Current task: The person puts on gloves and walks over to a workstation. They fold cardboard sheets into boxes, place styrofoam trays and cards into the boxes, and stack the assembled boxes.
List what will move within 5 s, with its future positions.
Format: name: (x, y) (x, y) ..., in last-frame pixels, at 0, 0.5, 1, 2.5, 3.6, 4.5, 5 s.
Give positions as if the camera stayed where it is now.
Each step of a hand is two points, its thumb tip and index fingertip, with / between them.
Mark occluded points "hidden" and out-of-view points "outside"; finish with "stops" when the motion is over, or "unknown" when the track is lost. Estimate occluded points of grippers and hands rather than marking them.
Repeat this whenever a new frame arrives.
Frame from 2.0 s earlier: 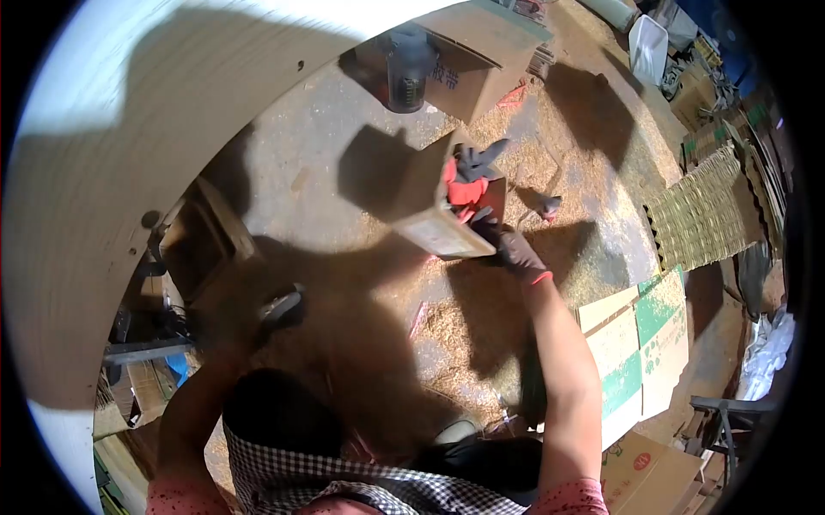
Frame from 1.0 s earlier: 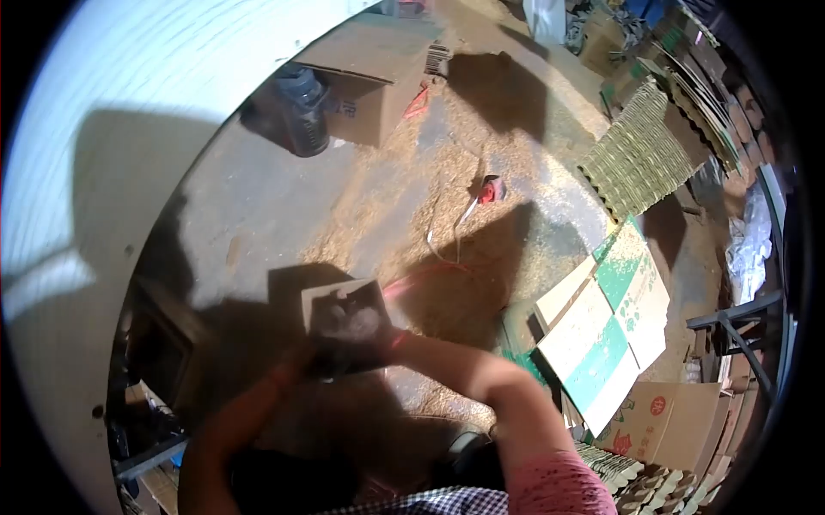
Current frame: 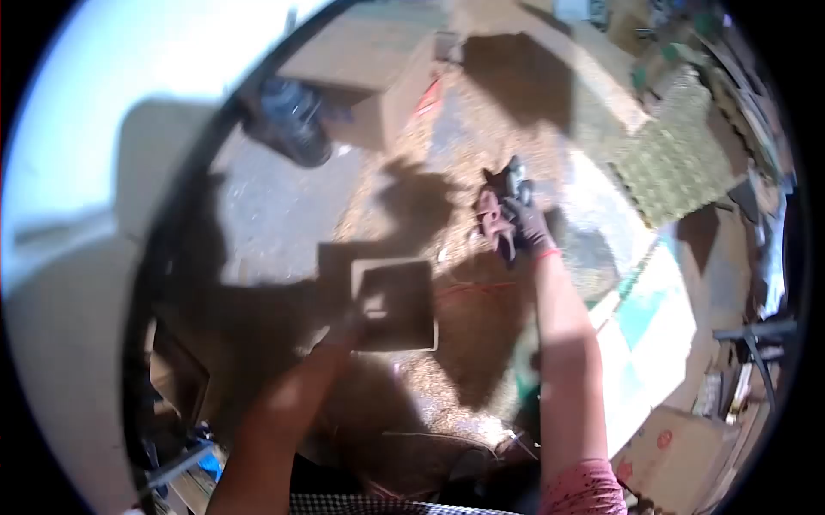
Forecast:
small brown cardboard box: (393, 305) (681, 348) hidden hidden hidden hidden hidden

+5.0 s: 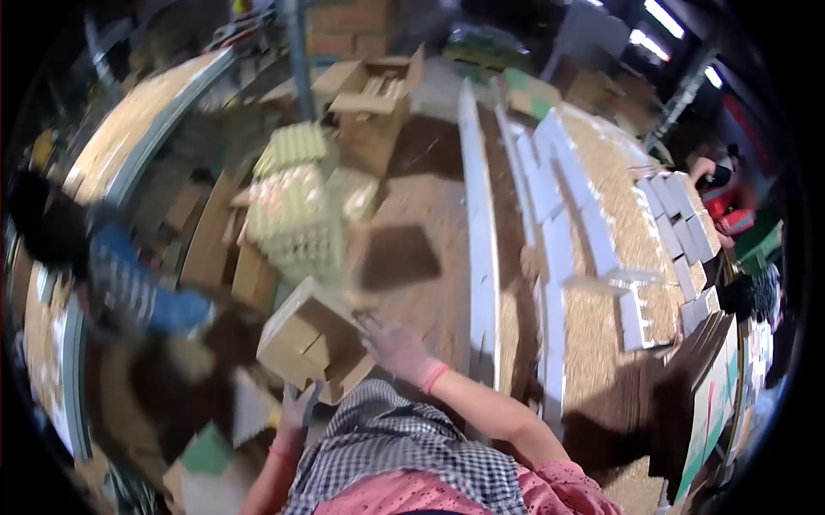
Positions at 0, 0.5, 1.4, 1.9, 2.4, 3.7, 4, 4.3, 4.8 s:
small brown cardboard box: (313, 341) (450, 102) (594, 98) (586, 108) (593, 110) (557, 75) (562, 104) (545, 129) (546, 135)
left hand: (316, 392)/(307, 372) (405, 84)/(406, 80) (492, 43)/(493, 41) (508, 66)/(508, 68) (415, 72)/(413, 77) (545, 73)/(545, 74) (557, 97)/(556, 98) (544, 119)/(542, 122) (548, 127)/(545, 130)
right hand: (366, 341)/(367, 319) (450, 138)/(439, 138) (587, 103)/(593, 108) (589, 108)/(587, 110) (580, 107)/(579, 108) (562, 74)/(566, 79) (575, 106)/(578, 112) (569, 168)/(576, 174) (565, 169)/(570, 175)

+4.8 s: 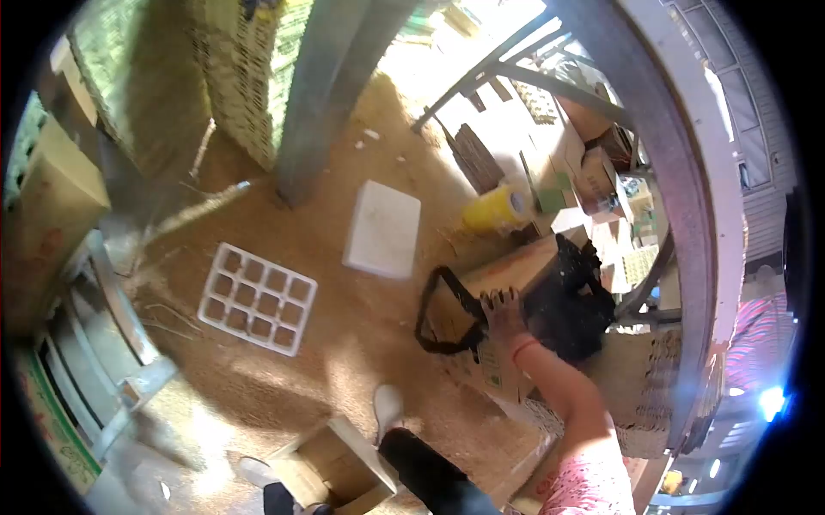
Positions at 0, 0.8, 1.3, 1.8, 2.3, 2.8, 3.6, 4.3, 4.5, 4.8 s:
small brown cardboard box: (333, 470) hidden (744, 396) (756, 353) (759, 330) (769, 262) (748, 175) (762, 245) (762, 246) (748, 229)
right hand: (481, 316)/(483, 290) outside outside (653, 474)/(652, 469) (719, 381)/(718, 369) (772, 260)/(769, 242) (744, 154)/(740, 154) (760, 228)/(755, 228) (760, 232)/(756, 234) (749, 225)/(746, 219)

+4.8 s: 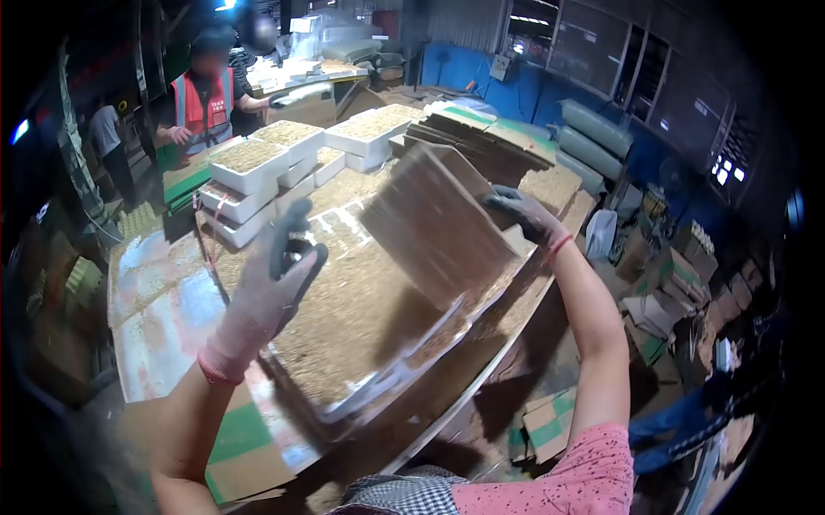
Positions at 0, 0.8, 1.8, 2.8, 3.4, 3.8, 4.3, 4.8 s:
small brown cardboard box: (438, 225) (537, 215) (508, 228) stops
green and brown cardboard carton: (239, 451) (239, 451) (239, 451) (239, 451) (239, 451) (239, 451) (213, 438) (238, 476)
small stack of colorful cards: hidden hidden hidden hidden (336, 276) (303, 280) (268, 284) (268, 284)
left hand: (315, 247)/(310, 208) (526, 239)/(527, 232) (546, 294)/(562, 253) (211, 468)/(204, 451) (123, 461)/(136, 457) (142, 465)/(141, 454) (134, 469)/(143, 461) (144, 465)/(138, 450)
right hand: (485, 202)/(475, 199) (544, 211)/(534, 192) (500, 221)/(505, 221) (366, 254)/(364, 242) (271, 309)/(268, 298) (221, 335)/(220, 330) (238, 417)/(251, 405) (216, 418)/(211, 395)

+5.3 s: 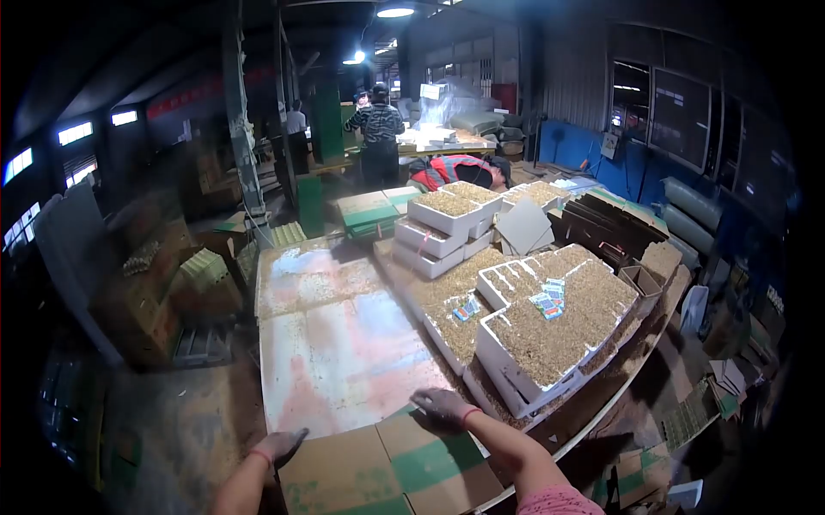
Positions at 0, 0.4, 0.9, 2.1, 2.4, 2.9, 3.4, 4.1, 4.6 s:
green and brown cardboard carton: (387, 470) (344, 418) (370, 443) (396, 439) (365, 464) (374, 464) (385, 469) (358, 448) (390, 451)
white styrofoam tray filled with husks: (526, 348) (526, 348) (526, 348) (526, 348) (526, 348) (531, 364) (466, 395) (383, 452) (383, 452)
left hand: (300, 434)/(291, 430) (247, 464)/(218, 433) (259, 440)/(264, 408) (276, 452)/(280, 427) (283, 442)/(283, 431) (301, 446)/(297, 428) (321, 402)/(335, 378) (297, 435)/(294, 416) (292, 451)/(285, 439)
right hand: (418, 400)/(427, 393) (453, 348)/(451, 319) (422, 456)/(421, 428) (334, 479)/(338, 448) (494, 418)/(512, 387) (560, 387)/(557, 382) (547, 405)/(531, 375) (423, 400)/(428, 396) (560, 298)/(552, 295)

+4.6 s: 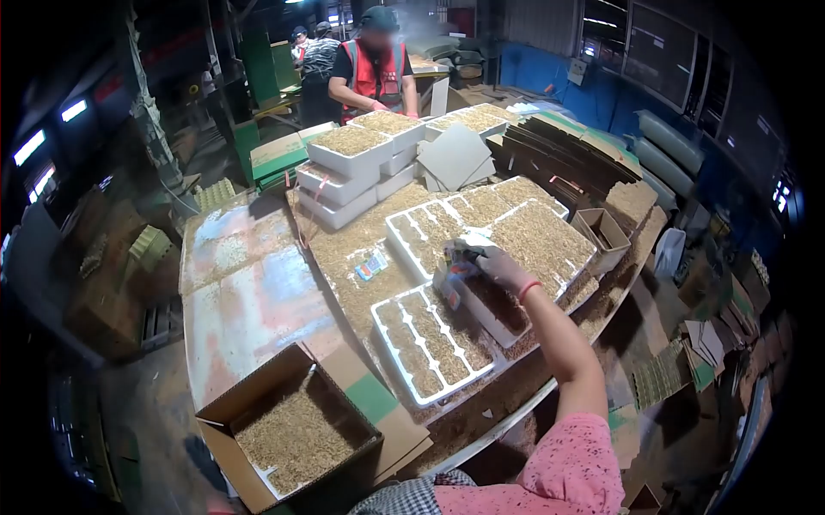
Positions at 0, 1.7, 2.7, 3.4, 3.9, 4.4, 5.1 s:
green and brown cardboard carton: (290, 435) (260, 369) (244, 480) (246, 442) (182, 330) (191, 348) (191, 348)
green and brown cardboard carton: (384, 412) (384, 412) (384, 412) (384, 412) (384, 412) (344, 436) (266, 416)
colorful card: (454, 277) (263, 382) hidden hidden hidden hidden hidden
grey cardboard sheet: hidden (448, 132) (191, 360) (278, 438) (211, 333) (216, 345) (216, 345)
grey cardboard sheet: hidden (459, 138) (522, 254) stops
left hand: (190, 443)/(189, 429) (205, 394)/(202, 390) (197, 421)/(199, 397) (264, 467)/(228, 431) (198, 359)/(182, 342) (213, 432)/(202, 427) (171, 423)/(151, 389)
right hand: (476, 260)/(466, 253) (502, 167)/(485, 146) (260, 403)/(225, 395) (300, 433)/(289, 392) (236, 317)/(243, 306) (319, 347)/(333, 319) (297, 468)/(290, 444)

